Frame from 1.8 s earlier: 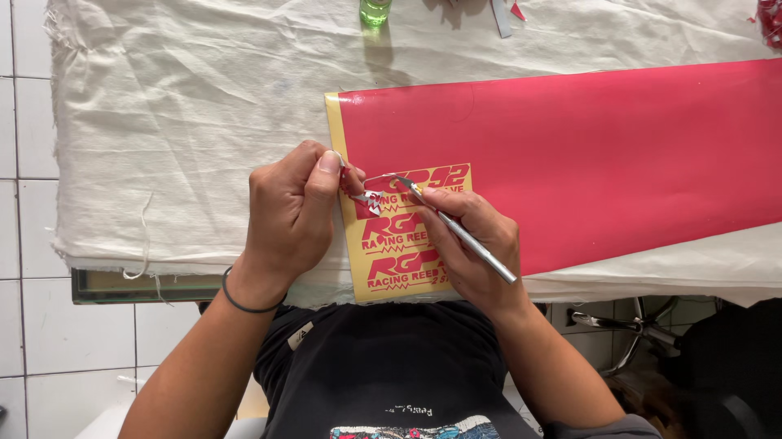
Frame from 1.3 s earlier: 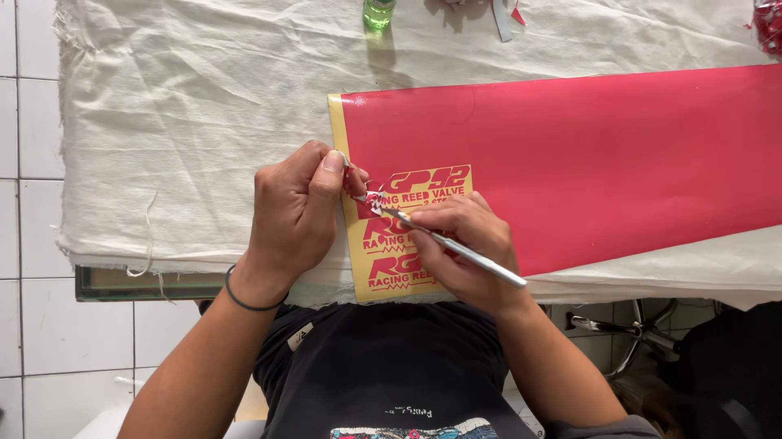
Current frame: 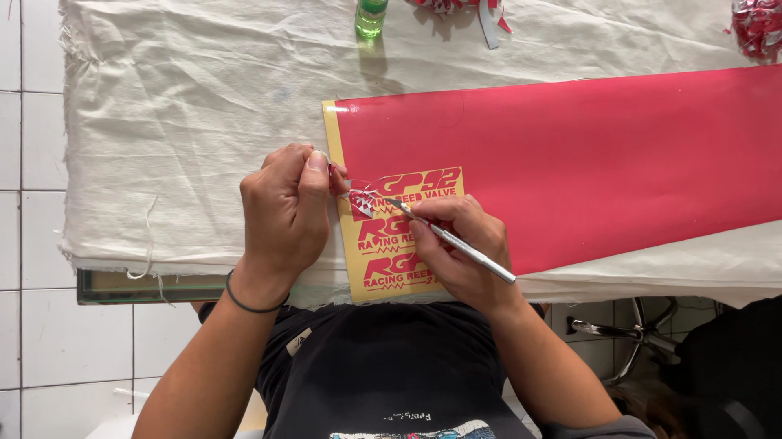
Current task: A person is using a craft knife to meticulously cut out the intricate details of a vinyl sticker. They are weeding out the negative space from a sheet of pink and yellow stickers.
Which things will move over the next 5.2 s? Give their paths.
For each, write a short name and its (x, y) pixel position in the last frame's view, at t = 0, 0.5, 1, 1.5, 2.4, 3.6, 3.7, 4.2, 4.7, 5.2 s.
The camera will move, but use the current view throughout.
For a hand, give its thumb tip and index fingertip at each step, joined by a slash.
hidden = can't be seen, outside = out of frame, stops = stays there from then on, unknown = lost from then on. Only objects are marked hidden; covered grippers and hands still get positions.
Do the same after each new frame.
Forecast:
silver craft knife: (456, 241) (428, 271) (422, 273) (473, 243) (425, 255) (423, 252) (419, 251) (422, 256) (420, 255) (404, 276)
peeled strip of pink waste vinyl: (358, 198) (362, 198) (353, 200) (349, 204) (340, 202) stops
left hand: (311, 155)/(335, 192) (325, 162)/(345, 193) (321, 159)/(337, 194) (323, 162)/(327, 198) (304, 158)/(319, 196) stops
right hand: (415, 222)/(414, 209) (396, 240)/(375, 229) (393, 243)/(372, 227) (449, 226)/(421, 193) (386, 228)/(389, 226) (385, 225)/(389, 222) (381, 226)/(385, 224) (384, 232)/(387, 230) (381, 228)/(387, 228) (373, 245)/(359, 220)

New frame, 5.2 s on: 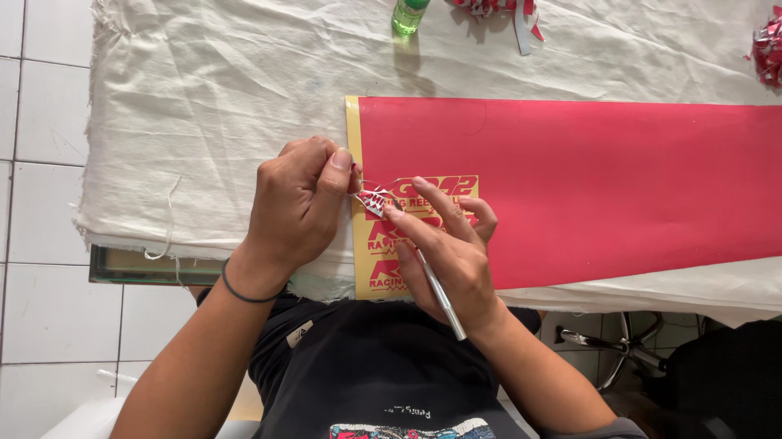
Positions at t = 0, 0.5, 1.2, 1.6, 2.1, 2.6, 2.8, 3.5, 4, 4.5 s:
silver craft knife: (433, 276) (432, 276) (489, 262) (463, 235) (458, 247) (446, 251) stops
left hand: (338, 151)/(350, 191) (333, 150)/(343, 187) (337, 153)/(341, 187) (344, 151)/(337, 183) (321, 142)/(329, 185) (329, 147)/(337, 185) (333, 149)/(341, 185) (328, 148)/(341, 184) (327, 148)/(340, 184) (319, 145)/(333, 184)
right hand: (402, 243)/(391, 216) (401, 243)/(390, 209) (472, 237)/(443, 196) (424, 205)/(432, 193) (415, 225)/(419, 219) (410, 225)/(409, 220) (407, 225)/(407, 221) (411, 225)/(409, 222) stops

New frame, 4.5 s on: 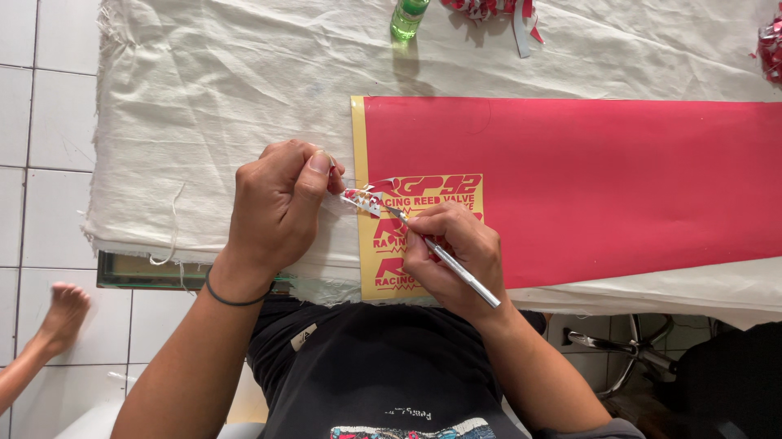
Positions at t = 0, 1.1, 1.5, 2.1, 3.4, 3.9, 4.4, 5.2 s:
silver craft knife: (444, 256) (417, 272) (421, 274) (420, 270) (433, 258) (433, 257) (519, 242) outside
peeled strip of pink waste vinyl: (359, 199) (349, 201) (349, 202) (347, 201) (337, 196) (291, 174) (453, 222) hidden
left hand: (318, 152)/(333, 190) (308, 147)/(323, 188) (308, 145)/(323, 186) (303, 144)/(321, 185) (287, 137)/(308, 180) (210, 123)/(246, 146) (466, 245)/(481, 211) (505, 59)/outside
right hand: (413, 228)/(409, 226) (388, 243)/(375, 219) (390, 244)/(378, 223) (392, 240)/(379, 218) (399, 241)/(397, 233) (399, 242)/(399, 234) (452, 234)/(461, 196) outside

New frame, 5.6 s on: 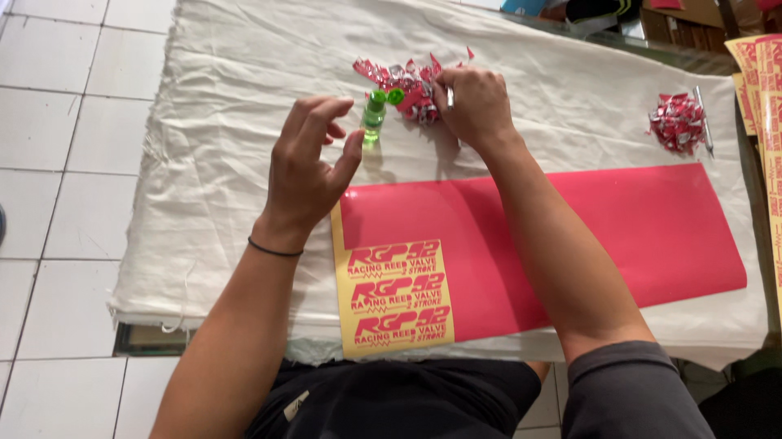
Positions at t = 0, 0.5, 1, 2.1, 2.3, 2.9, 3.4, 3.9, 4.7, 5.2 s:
silver craft knife: (450, 95) (448, 86) (453, 102) (467, 120) (477, 121) (538, 104) (543, 107) (543, 107) (532, 103) (578, 92)
left hand: (357, 131)/(352, 105) (350, 123)/(347, 107) (351, 123)/(347, 114) (433, 130)/(440, 94) (433, 133)/(435, 101) (431, 132)/(435, 111) (435, 123)/(444, 83) (455, 93)/(456, 98) (454, 90)/(449, 89) (484, 114)/(484, 115)
right hand: (438, 85)/(440, 97) (421, 97)/(428, 101) (422, 101)/(435, 96) (452, 114)/(444, 100) (461, 107)/(450, 98) (525, 82)/(507, 78) (532, 95)/(524, 95) (534, 95)/(522, 100) (531, 79)/(508, 89) (580, 65)/(564, 60)

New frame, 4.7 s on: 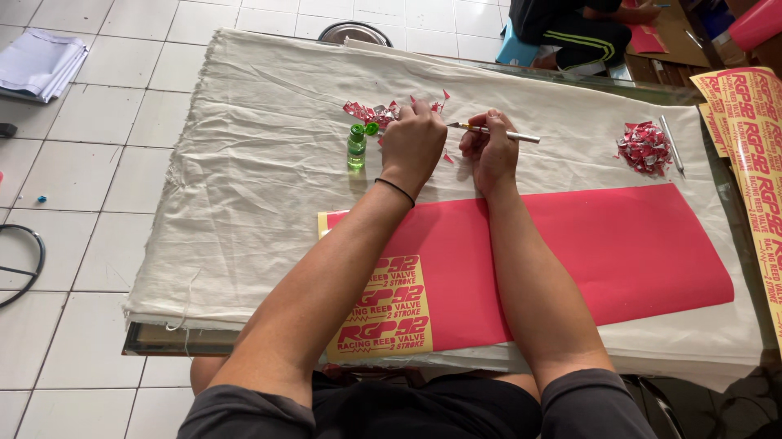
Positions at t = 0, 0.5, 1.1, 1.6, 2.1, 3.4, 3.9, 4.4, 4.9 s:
silver craft knife: (495, 132) (534, 120) (528, 193) (520, 283) (508, 303) (381, 352) (385, 352) (397, 279) (377, 265)
left hand: (426, 123)/(422, 123) (446, 140)/(446, 141) (404, 225)/(392, 193) (394, 227)/(384, 196) (394, 227)/(383, 199) (328, 315)/(329, 304) (329, 314)/(331, 303) (327, 317)/(327, 307) (322, 317)/(325, 310)
right hand: (491, 111)/(473, 120) (533, 97)/(519, 95) (605, 100)/(586, 105) (504, 259)/(508, 238) (487, 282)/(490, 263) (358, 328)/(366, 332) (358, 329)/(366, 328) (370, 302)/(364, 296) (358, 295)/(351, 291)

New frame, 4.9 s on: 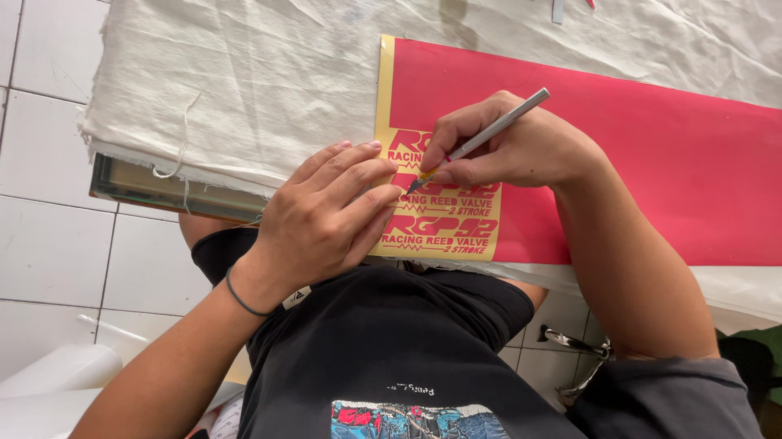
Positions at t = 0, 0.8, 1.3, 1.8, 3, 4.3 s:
silver craft knife: (477, 141) (479, 250) (462, 259) stops
right hand: (437, 179)/(427, 171) (431, 223)/(440, 215) (425, 222)/(436, 227) stops

